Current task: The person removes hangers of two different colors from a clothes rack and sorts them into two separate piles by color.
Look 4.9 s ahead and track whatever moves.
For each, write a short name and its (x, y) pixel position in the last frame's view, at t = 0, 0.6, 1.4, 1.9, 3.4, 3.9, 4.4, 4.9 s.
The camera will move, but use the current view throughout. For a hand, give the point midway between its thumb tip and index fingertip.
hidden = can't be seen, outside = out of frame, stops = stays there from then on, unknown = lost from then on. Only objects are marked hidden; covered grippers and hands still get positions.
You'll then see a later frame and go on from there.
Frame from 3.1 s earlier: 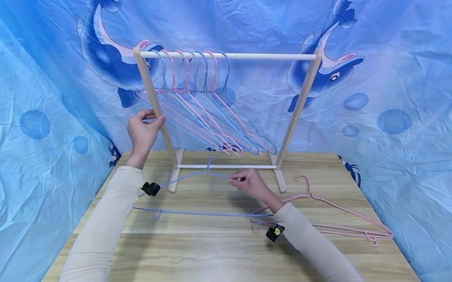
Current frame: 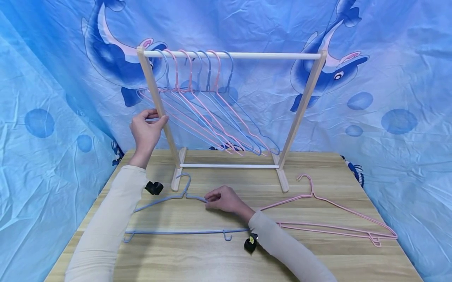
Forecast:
blue notched wire hanger: (230, 108) (230, 108) (230, 108) (230, 108) (229, 108) (234, 105) (245, 100) (251, 113)
right hand: (200, 204) (203, 197) (220, 160) (240, 124) (238, 109) (243, 104) (257, 100) (266, 113)

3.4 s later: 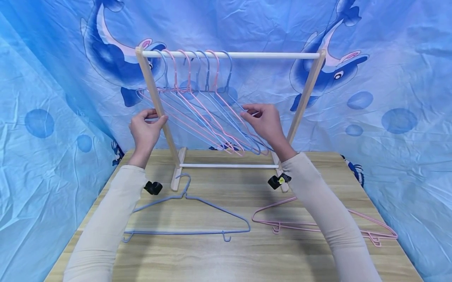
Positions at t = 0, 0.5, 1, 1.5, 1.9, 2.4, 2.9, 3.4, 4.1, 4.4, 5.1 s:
blue notched wire hanger: (229, 108) (233, 105) (244, 101) (251, 113) (252, 123) (250, 135) (248, 146) (243, 155) (225, 179) (217, 186) (198, 201)
right hand: (238, 109) (242, 104) (256, 100) (265, 113) (267, 122) (266, 135) (264, 145) (259, 155) (242, 174) (233, 180) (210, 197)

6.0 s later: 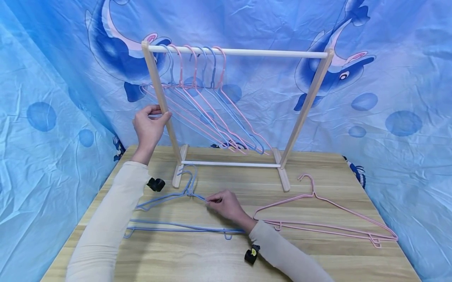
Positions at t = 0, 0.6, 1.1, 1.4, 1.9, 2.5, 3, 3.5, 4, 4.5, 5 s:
right hand: (201, 204) (201, 207) (202, 206) (203, 205) (205, 196) (221, 161) (238, 120) (237, 108) (235, 111) (236, 110) (241, 107)

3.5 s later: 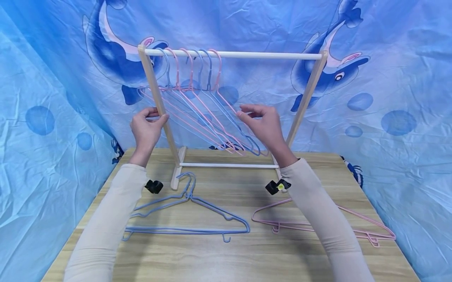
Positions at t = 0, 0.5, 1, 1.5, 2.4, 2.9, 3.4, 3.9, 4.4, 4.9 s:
pink notched wire hanger: (220, 107) (220, 107) (221, 107) (224, 104) (246, 103) (263, 118) (278, 132) (291, 146) (304, 161) (313, 172)
right hand: (234, 109) (231, 113) (232, 111) (238, 108) (264, 108) (284, 122) (298, 135) (313, 150) (327, 166) (339, 176)

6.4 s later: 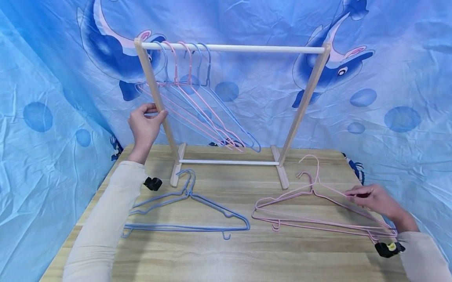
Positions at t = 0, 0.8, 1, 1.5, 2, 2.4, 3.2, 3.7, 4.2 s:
pink notched wire hanger: (319, 201) (316, 207) (315, 207) stops
right hand: (345, 199) (339, 204) (338, 205) (336, 206) (334, 206) (329, 184) (293, 129) (264, 114) (238, 108)

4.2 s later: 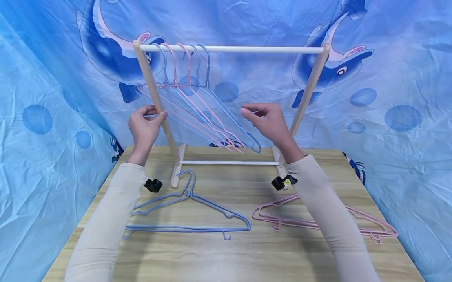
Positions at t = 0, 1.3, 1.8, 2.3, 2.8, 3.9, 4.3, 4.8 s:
blue notched wire hanger: (210, 103) (211, 104) (213, 103) (221, 97) (237, 99) (252, 124) (251, 136) (248, 149)
right hand: (237, 108) (225, 110) (229, 107) (238, 102) (257, 104) (272, 127) (273, 138) (270, 150)

